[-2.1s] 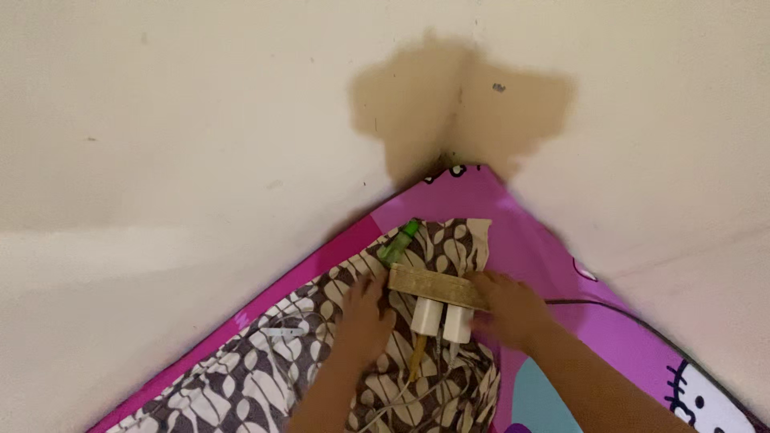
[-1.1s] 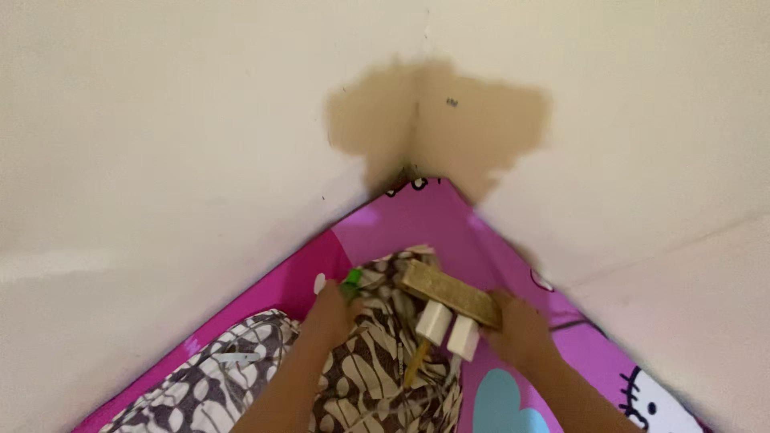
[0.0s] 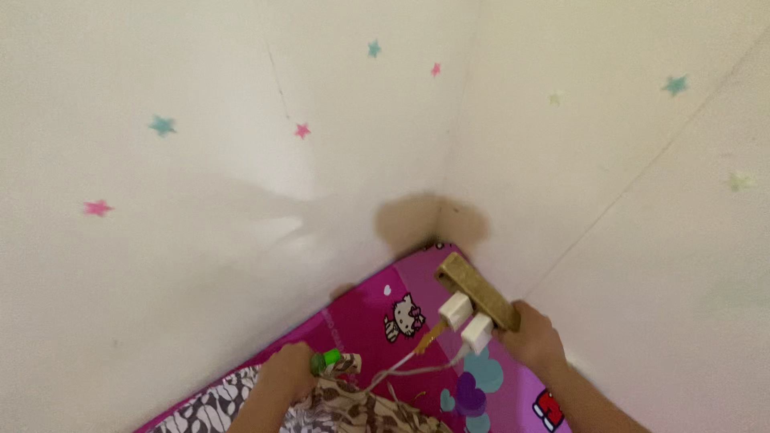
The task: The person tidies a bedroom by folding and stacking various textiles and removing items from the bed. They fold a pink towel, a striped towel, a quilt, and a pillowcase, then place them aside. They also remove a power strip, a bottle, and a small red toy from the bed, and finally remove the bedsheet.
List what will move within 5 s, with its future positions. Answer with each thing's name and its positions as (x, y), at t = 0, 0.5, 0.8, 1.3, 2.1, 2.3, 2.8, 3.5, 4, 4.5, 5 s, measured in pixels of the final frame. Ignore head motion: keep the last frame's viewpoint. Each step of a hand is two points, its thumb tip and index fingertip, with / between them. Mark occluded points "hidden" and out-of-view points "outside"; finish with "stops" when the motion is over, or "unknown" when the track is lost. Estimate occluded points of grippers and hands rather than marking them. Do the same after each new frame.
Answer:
beige power strip with white chargers: (478, 292) (520, 408) outside hidden hidden hidden hidden hidden hidden hidden hidden
small bottle with green cap: (324, 361) (268, 423) outside outside hidden hidden hidden hidden hidden hidden hidden
brown and cream batik cloth: (331, 407) outside outside outside hidden hidden hidden hidden hidden hidden hidden
left hand: (312, 379)/(306, 364) outside/(263, 426) outside outside unknown
right hand: (494, 336)/(510, 315) outside/(562, 398) outside outside unknown

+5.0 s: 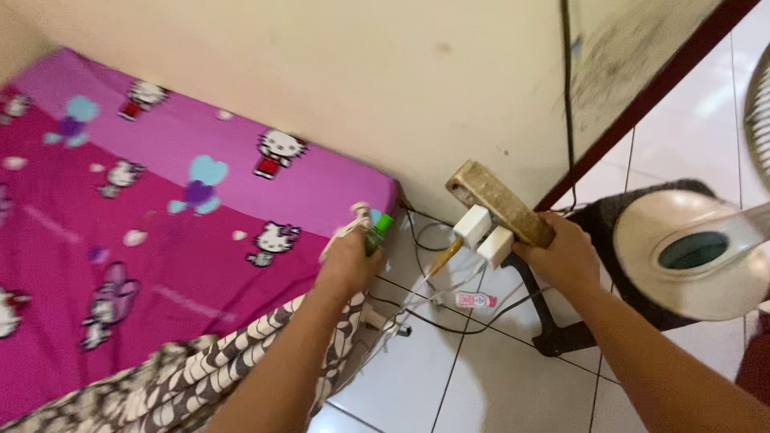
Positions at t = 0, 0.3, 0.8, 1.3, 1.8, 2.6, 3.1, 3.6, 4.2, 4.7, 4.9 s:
beige power strip with white chargers: (500, 204) (498, 260) (524, 346) (524, 356) (493, 342) hidden hidden hidden hidden hidden hidden
small bottle with green cap: (377, 233) (420, 262) (435, 319) (432, 318) (446, 265) (71, 251) outside outside hidden hidden hidden
brown and cream batik cloth: (235, 373) (272, 348) (315, 345) (309, 350) (282, 348) (181, 292) (140, 346) (9, 331) outside hidden hidden
left hand: (380, 255)/(369, 248) (424, 272)/(413, 265) (439, 326)/(429, 316) (437, 326)/(427, 319) (432, 267)/(437, 269) (83, 278)/(111, 274) outside outside unknown
right hand: (516, 251)/(536, 223) (509, 288)/(522, 269) (524, 371)/(539, 370) (524, 370)/(540, 358) (430, 319)/(439, 254) outside (171, 274)/(46, 130) outside unknown

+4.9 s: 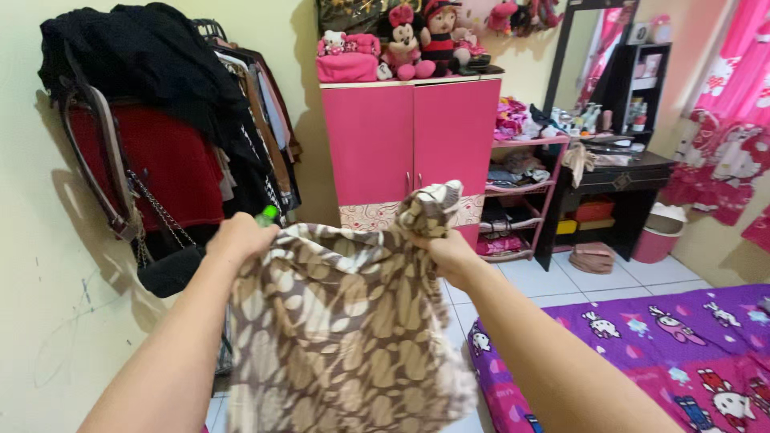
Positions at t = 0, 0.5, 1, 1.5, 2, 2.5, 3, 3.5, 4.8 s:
small bottle with green cap: (265, 218) (354, 265) (586, 288) (647, 274) (553, 213) (556, 180) (561, 173) (597, 173) (713, 296)
brown and cream batik cloth: (343, 325) (377, 388) stops
left hand: (275, 230)/(249, 235) (361, 277)/(348, 276) (589, 300)/(575, 291) (653, 285)/(634, 279) (556, 220)/(548, 220) (556, 185)/(554, 184) (555, 177)/(561, 177) (591, 179)/(590, 179) (722, 300)/(727, 305)
right hand: (411, 237)/(408, 231) (448, 273)/(452, 270) (654, 320)/(667, 314) (716, 312)/(726, 311) (613, 232)/(628, 228) (631, 221)/(649, 217) (607, 204)/(614, 205) (669, 229)/(678, 235) (753, 308)/outside

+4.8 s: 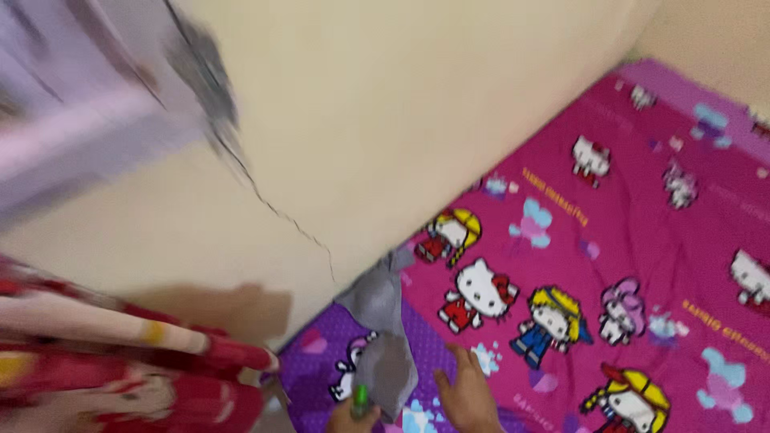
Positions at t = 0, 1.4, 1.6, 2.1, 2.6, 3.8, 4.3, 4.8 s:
small bottle with green cap: (360, 403) outside outside outside outside hidden hidden hidden
gray bra: (383, 331) outside outside outside hidden hidden hidden hidden
left hand: (378, 394)/(364, 377) outside outside outside outside unknown
right hand: (437, 377)/(451, 350) outside outside unknown

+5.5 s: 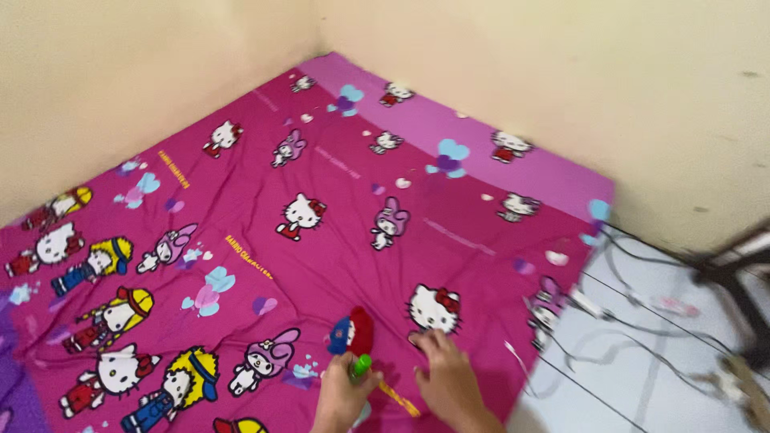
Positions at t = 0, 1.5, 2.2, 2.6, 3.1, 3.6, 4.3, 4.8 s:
small bottle with green cap: (359, 369) (462, 384) outside hidden hidden hidden hidden hidden
small red and blue plush toy: (351, 333) (497, 393) outside outside outside hidden hidden hidden
left hand: (380, 372)/(361, 369) (475, 399)/(468, 364) outside outside outside outside outside (199, 310)/(184, 266)
right hand: (418, 370)/(413, 336) outside/(510, 364) outside outside outside outside outside (283, 286)/(299, 243)

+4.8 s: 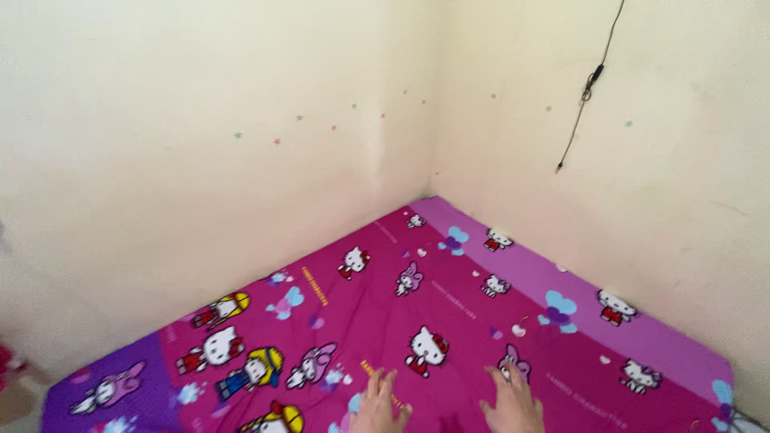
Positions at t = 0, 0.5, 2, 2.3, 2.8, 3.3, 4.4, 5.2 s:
pink Hello Kitty bedsheet: (385, 337) (385, 337) (385, 337) (385, 337) (385, 337) (444, 249) (451, 246) (441, 236)
left hand: (408, 411)/(391, 368) (408, 280)/(401, 259) (431, 190)/(424, 187) (443, 214)/(437, 212) (454, 242)/(452, 241) (456, 247)/(453, 241) (460, 248)/(466, 237) (436, 224)/(435, 225)
right hand: (480, 402)/(488, 364) (468, 257)/(479, 237) (462, 191)/(466, 185) (469, 218)/(473, 214) (478, 248)/(482, 244) (475, 235)/(479, 233) (469, 235)/(472, 237) (452, 237)/(453, 234)

